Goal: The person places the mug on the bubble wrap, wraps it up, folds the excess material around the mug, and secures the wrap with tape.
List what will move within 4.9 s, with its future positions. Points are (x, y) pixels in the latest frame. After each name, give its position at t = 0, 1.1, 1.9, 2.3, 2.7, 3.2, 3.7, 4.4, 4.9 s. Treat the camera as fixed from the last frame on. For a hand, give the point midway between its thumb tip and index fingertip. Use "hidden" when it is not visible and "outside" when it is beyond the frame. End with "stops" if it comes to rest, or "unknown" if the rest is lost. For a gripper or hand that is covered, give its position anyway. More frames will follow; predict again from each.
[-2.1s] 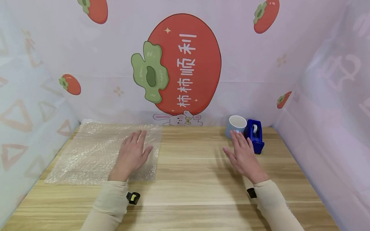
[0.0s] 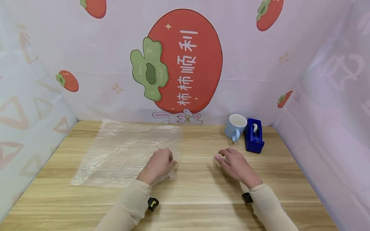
clear bubble wrap sheet: (132, 154) (159, 155) (160, 155) (160, 155) (161, 154) (163, 155) (174, 155) (181, 155) (182, 155)
left hand: (171, 165) (200, 165) (191, 163) (176, 159) (165, 157) (156, 157) (152, 157) (156, 161) (156, 159)
right hand: (215, 155) (214, 157) (210, 159) (205, 161) (202, 161) (205, 162) (215, 162) (223, 162) (225, 158)

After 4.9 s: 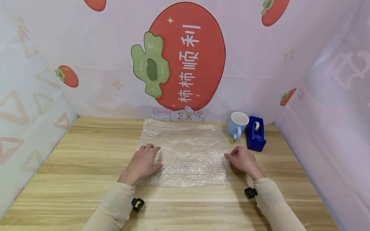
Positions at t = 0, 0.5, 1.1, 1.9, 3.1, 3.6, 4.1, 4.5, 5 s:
light blue mug: (238, 124) (238, 124) (238, 124) (238, 124) (237, 124) (235, 122) (225, 125) (213, 129) (202, 133)
right hand: (226, 156) (232, 147) (236, 136) (234, 131) (235, 131) (235, 131) (225, 136) (215, 140) (205, 144)

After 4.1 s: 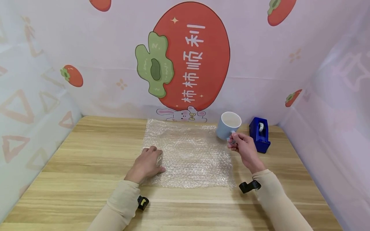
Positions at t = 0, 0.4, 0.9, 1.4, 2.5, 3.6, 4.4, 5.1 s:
light blue mug: (229, 126) (217, 129) (206, 134) (197, 137) (188, 141) stops
right hand: (229, 136) (219, 141) (208, 145) (199, 149) (190, 153) (186, 154) (181, 154) (184, 158)

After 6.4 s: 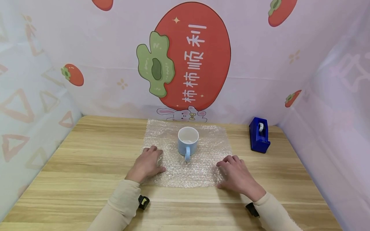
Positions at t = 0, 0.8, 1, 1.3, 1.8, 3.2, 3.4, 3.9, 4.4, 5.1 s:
clear bubble wrap sheet: (187, 153) (187, 153) (187, 154) (187, 153) (186, 153) (178, 152) (177, 152) stops
right hand: (214, 178) (218, 173) (222, 170) (224, 167) (221, 158) (203, 140) (199, 136) (191, 131) (184, 128) (177, 129)

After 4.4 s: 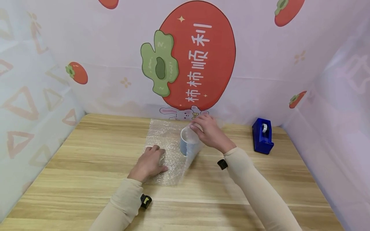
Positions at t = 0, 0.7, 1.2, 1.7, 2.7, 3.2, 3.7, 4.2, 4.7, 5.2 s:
right hand: (187, 127) (180, 128) (179, 129) (179, 130) (178, 130) (176, 135) stops

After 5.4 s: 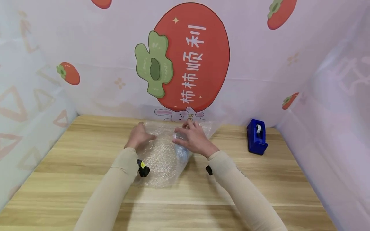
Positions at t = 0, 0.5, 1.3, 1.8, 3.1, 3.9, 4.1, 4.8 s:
clear bubble wrap sheet: (172, 151) (172, 150) (172, 151) (173, 151) (175, 151) (176, 151) (176, 152) (179, 152)
left hand: (145, 130) (151, 133) (166, 132) (168, 131) (172, 126) (176, 128) (177, 132) (184, 136)
right hand: (171, 137) (171, 137) (170, 138) (170, 137) (177, 139) (183, 139) (184, 143) (191, 136)

